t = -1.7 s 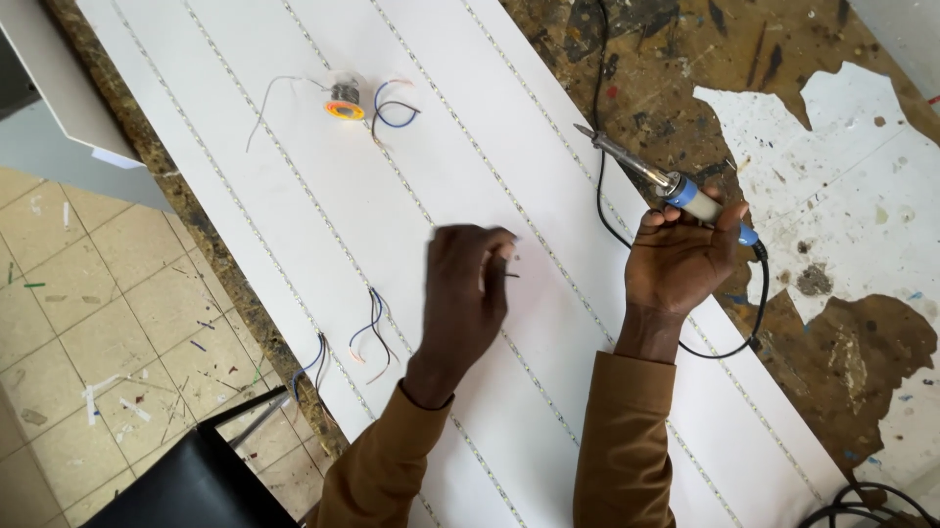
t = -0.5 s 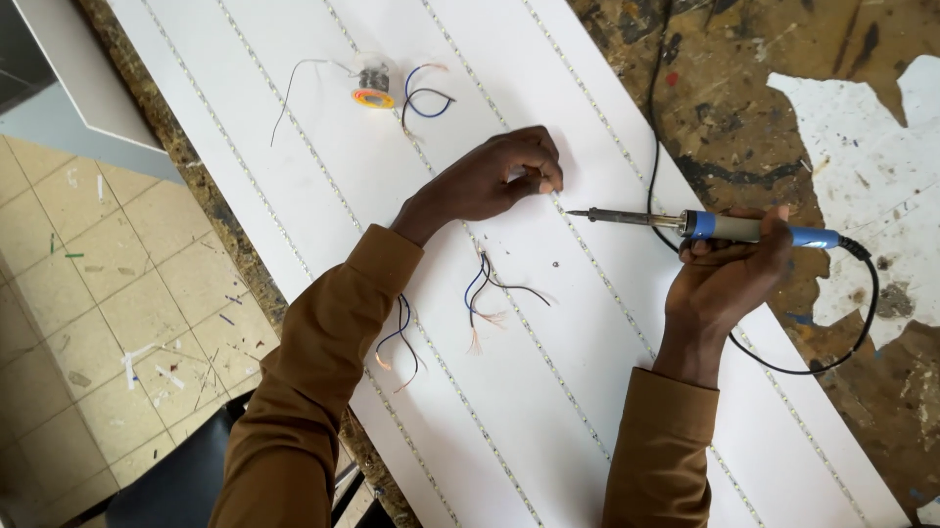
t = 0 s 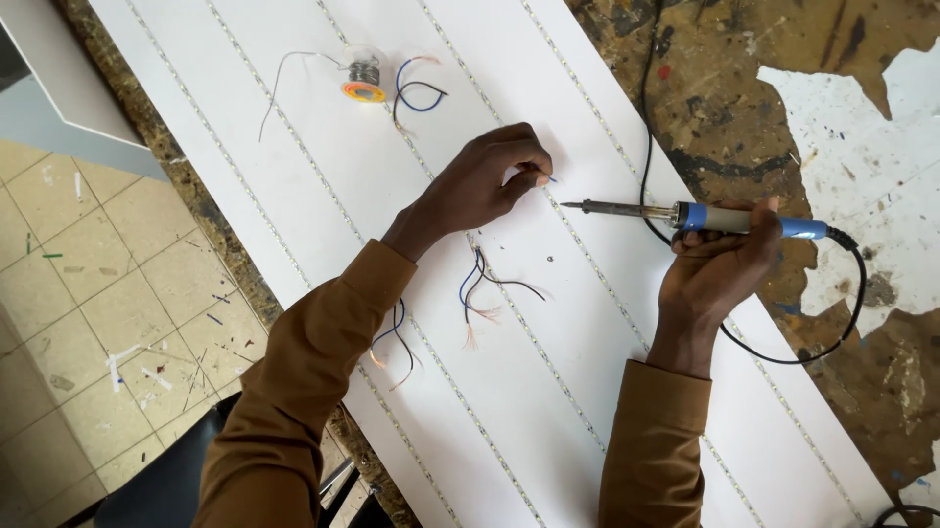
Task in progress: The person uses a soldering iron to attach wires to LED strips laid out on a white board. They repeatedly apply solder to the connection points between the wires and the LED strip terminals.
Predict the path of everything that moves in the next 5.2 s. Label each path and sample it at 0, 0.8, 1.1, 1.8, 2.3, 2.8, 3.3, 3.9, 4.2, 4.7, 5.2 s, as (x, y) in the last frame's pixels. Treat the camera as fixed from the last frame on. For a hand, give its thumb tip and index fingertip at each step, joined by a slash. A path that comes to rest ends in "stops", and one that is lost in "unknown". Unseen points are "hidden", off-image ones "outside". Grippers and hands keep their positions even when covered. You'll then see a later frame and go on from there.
blue and grey soldering iron: (692, 216) (715, 217) (704, 219) (701, 217) (702, 215) (711, 219) (702, 214) (703, 213) (706, 197) (693, 156) (712, 149)
short blue wire: (551, 179) hidden hidden hidden hidden (551, 241) (554, 233) (556, 229) (558, 226) (557, 226) (613, 253)
left hand: (531, 171)/(544, 184) (517, 198)/(542, 210) (531, 195)/(543, 205) (518, 188)/(536, 194) (531, 188)/(531, 198) (546, 251)/(542, 263) (541, 248)/(549, 250) (555, 228)/(554, 241) (559, 225)/(557, 234) (559, 225)/(555, 238) (620, 251)/(610, 258)
right hand: (771, 209)/(722, 213) (786, 222)/(754, 229) (792, 212)/(744, 209) (786, 210)/(737, 205) (783, 209)/(736, 204) (796, 219)/(748, 224) (785, 209)/(732, 212) (792, 207)/(741, 214) (801, 189)/(744, 200) (777, 121)/(723, 145) (798, 126)/(744, 143)

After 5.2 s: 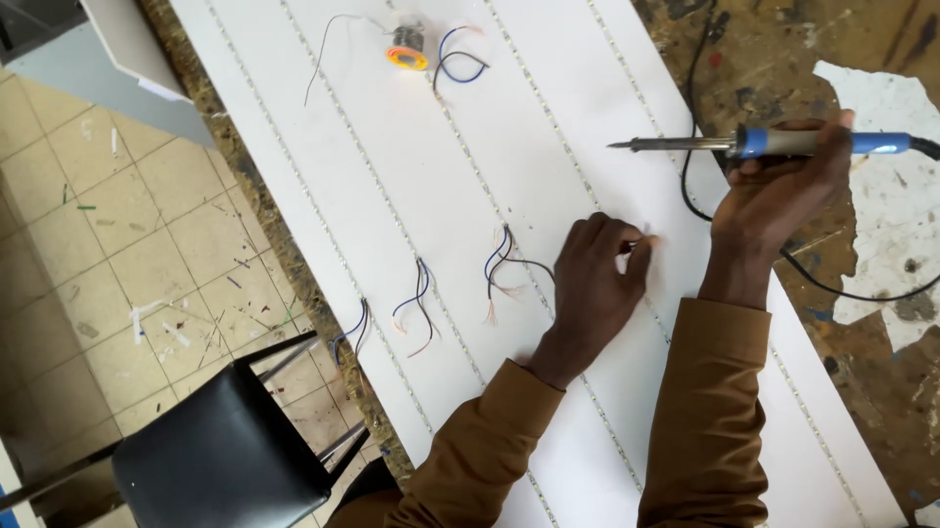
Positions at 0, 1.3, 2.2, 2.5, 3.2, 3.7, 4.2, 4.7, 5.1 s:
blue and grey soldering iron: (754, 142) (772, 143) (714, 154) stops
short blue wire: (639, 242) (619, 243) stops
short black wire: (529, 263) (586, 218) (589, 222) (591, 221) (587, 221) (585, 219) (580, 220) stops
left hand: (647, 240)/(636, 247) (573, 214)/(578, 212) (577, 214)/(582, 215) stops
right hand: (849, 122)/(789, 138) (867, 128)/(803, 136) (812, 110)/(750, 139) (812, 111)/(751, 135) (809, 111)/(750, 137) (815, 111)/(754, 140) (811, 111)/(751, 140) (812, 112)/(753, 139) (817, 113)/(762, 135)

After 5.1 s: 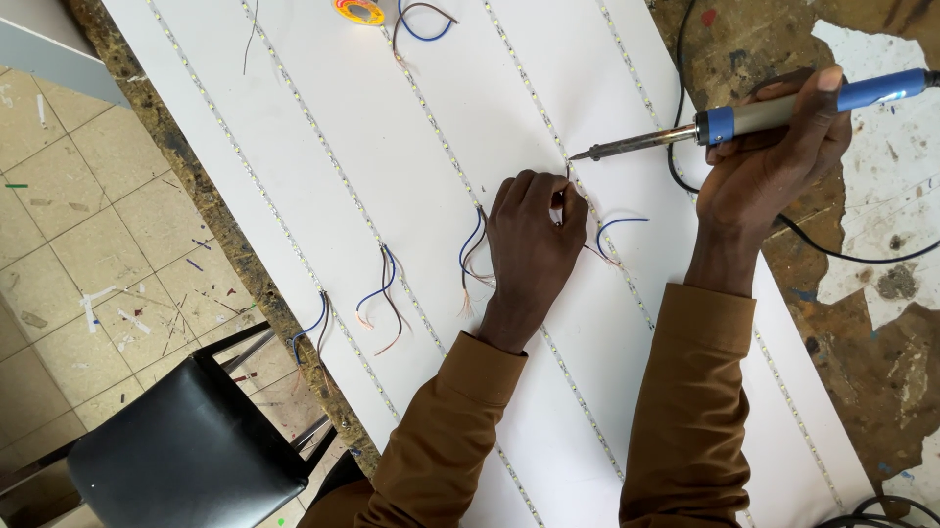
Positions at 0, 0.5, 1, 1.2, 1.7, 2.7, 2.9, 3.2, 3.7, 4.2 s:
blue and grey soldering iron: (718, 126) (724, 123) (729, 124) (733, 124) (792, 122) (772, 116) (766, 117) (753, 119) (714, 126) (715, 126)
short blue wire: (605, 226) (605, 226) (605, 226) (605, 226) (638, 225) (552, 156) (568, 183) (574, 188) (569, 196) (570, 198)
short black wire: (566, 211) (566, 212) (568, 215) (573, 217) (648, 229) (648, 229) (648, 229) hidden hidden hidden
left hand: (562, 194)/(567, 202) (561, 193)/(567, 203) (561, 193)/(565, 204) (563, 194)/(566, 203) (629, 230)/(630, 236) (538, 177)/(546, 171) (560, 190)/(562, 202) (577, 185)/(572, 201) stops
right hand: (835, 81)/(766, 106) (844, 79)/(769, 107) (849, 81)/(780, 105) (856, 82)/(782, 105) (920, 103)/(834, 113) (892, 88)/(809, 106) (883, 90)/(804, 106) (872, 82)/(789, 106) (825, 70)/(753, 102) (823, 77)/(753, 106)

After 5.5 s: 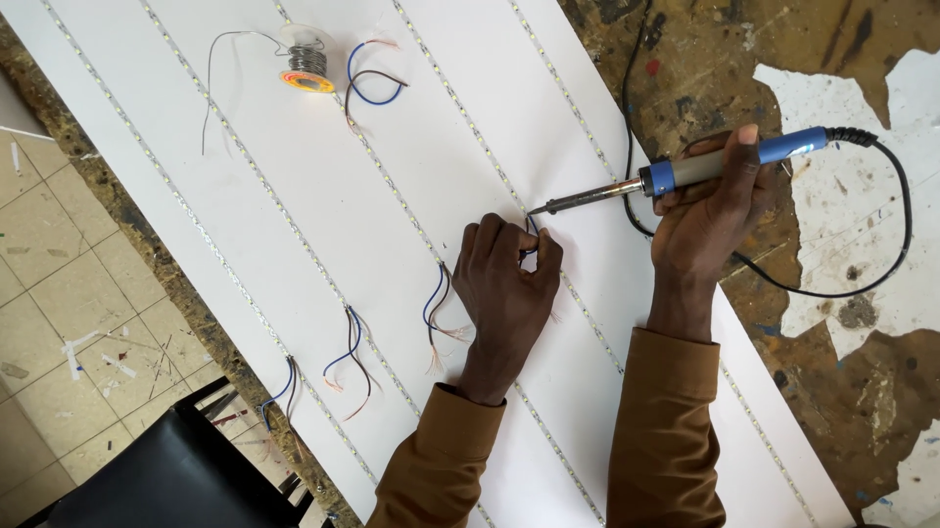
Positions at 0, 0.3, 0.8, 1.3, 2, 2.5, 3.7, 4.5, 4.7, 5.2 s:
blue and grey soldering iron: (661, 177) (665, 176) (672, 175) (674, 174) (677, 175) (679, 172) (682, 144) (768, 154) (752, 155) (769, 162)
short blue wire: (530, 246) (531, 247) (531, 248) (531, 248) (531, 247) (537, 246) (515, 258) stops
short black wire: (360, 73) (360, 73) (360, 73) (360, 73) (360, 73) (360, 73) (395, 80) (597, 191) (595, 186) (620, 146)
left hand: (536, 233)/(530, 255) (536, 234)/(529, 254) (536, 233)/(529, 253) (537, 232)/(529, 254) (538, 232)/(531, 254) (542, 245)/(540, 238) (371, 91)/(382, 74) (599, 186)/(594, 200) (598, 182)/(596, 196) (624, 157)/(605, 189)
right hand: (753, 133)/(696, 159) (757, 134)/(699, 160) (766, 135)/(708, 160) (774, 136)/(714, 157) (774, 139)/(714, 159) (780, 136)/(716, 156) (768, 130)/(719, 133) (864, 164)/(802, 154) (854, 153)/(786, 150) (871, 169)/(812, 162)

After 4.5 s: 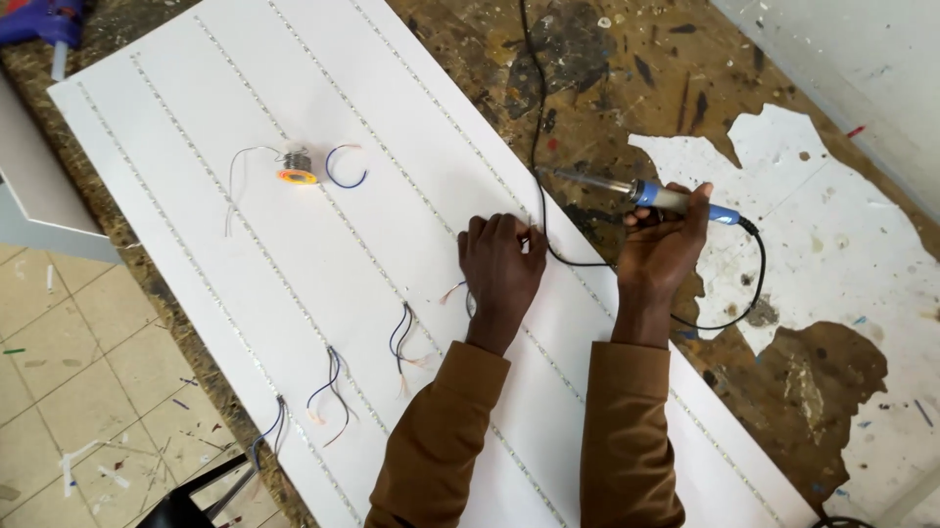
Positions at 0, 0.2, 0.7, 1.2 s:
blue and grey soldering iron: (646, 194) (632, 195) (650, 199) (671, 193)
short black wire: (527, 235) (525, 230) (516, 188) (521, 222)
left hand: (529, 231)/(526, 242) (528, 228)/(527, 239) (523, 200)/(513, 223) (527, 214)/(519, 231)
right hand: (711, 191)/(671, 190) (698, 184)/(655, 188) (715, 194)/(680, 196) (743, 198)/(698, 194)

